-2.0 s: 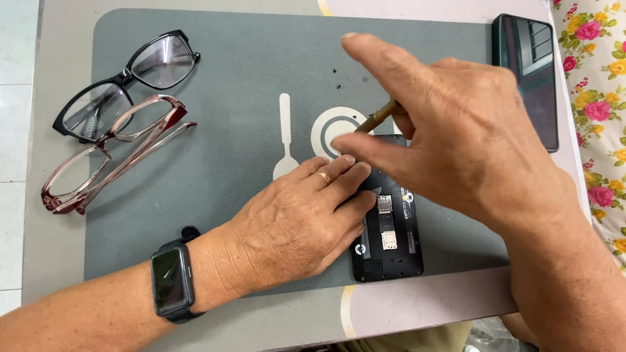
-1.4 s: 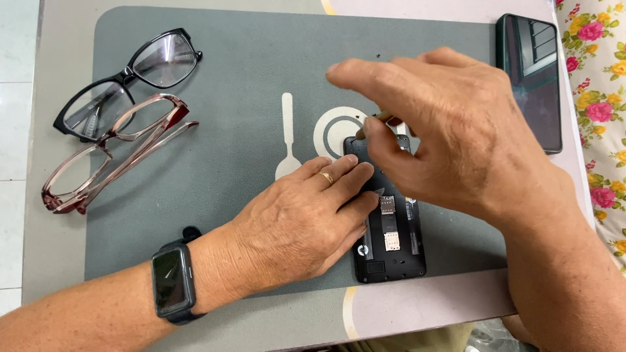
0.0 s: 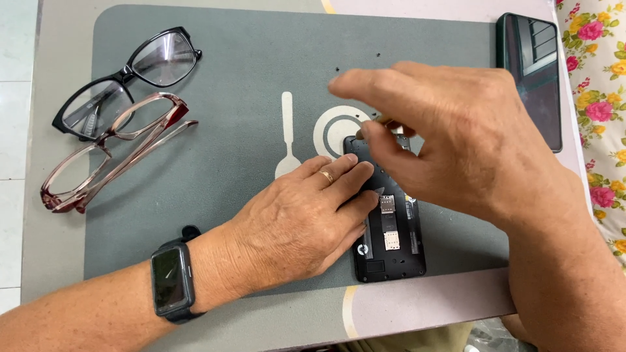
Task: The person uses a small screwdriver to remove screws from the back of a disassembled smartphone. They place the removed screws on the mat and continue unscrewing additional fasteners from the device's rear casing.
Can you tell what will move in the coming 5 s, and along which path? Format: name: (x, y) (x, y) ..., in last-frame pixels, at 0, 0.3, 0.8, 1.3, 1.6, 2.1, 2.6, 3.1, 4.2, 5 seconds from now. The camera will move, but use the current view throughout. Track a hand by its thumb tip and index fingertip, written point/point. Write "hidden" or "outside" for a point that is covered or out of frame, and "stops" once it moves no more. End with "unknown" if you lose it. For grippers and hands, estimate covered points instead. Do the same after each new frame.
right hand: (387, 111)/(342, 90) (397, 116)/(346, 91) (375, 109)/(358, 95) (372, 114)/(351, 88) (378, 125)/(361, 98) (379, 111)/(355, 92) (381, 114)/(341, 91) (378, 118)/(339, 85) (365, 120)/(341, 87) (363, 119)/(341, 85)

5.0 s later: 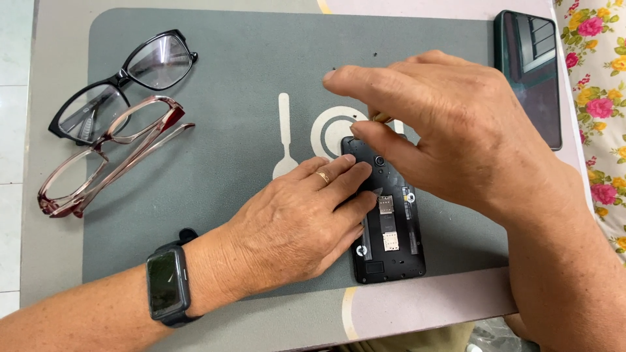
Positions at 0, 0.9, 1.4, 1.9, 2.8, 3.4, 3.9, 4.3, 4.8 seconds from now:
small brass screwdriver: (382, 117) (454, 67) hidden hidden (442, 83) (435, 92) (435, 89) (442, 86) (491, 208)
tiny black screw: (355, 116) (355, 116) (355, 116) (355, 116) (355, 116) (355, 116) (355, 116) (389, 113) (438, 223)
left hand: (365, 223)/(366, 200) (344, 199)/(360, 184) (323, 173)/(338, 159) (324, 185)/(336, 167) (324, 193)/(335, 171) (324, 195)/(335, 172) (325, 197)/(335, 171) (324, 196)/(334, 173) (319, 192)/(334, 169)
right hand: (360, 118)/(337, 85) (478, 45)/(480, 68) unknown

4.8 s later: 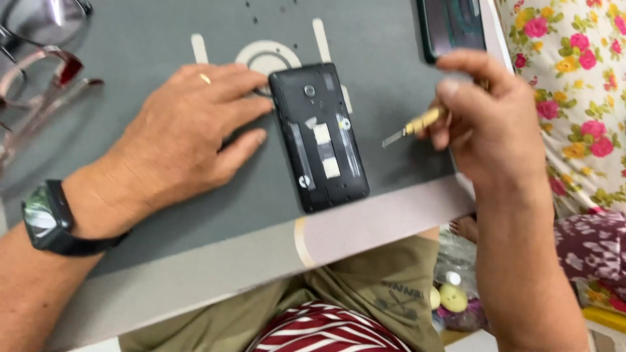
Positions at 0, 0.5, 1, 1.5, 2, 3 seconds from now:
small brass screwdriver: (426, 119) (424, 170) (421, 170) stops
tiny black screw: (383, 146) (367, 190) stops
left hand: (259, 132)/(268, 105) (312, 206)/(333, 175) (314, 224)/(333, 191) (315, 223)/(331, 191) (314, 220)/(331, 190) (316, 218)/(332, 189)
right hand: (435, 90)/(436, 63) (436, 145)/(441, 126) (433, 146)/(439, 126) (432, 149)/(443, 128) (438, 153)/(450, 130) (434, 156)/(446, 131)

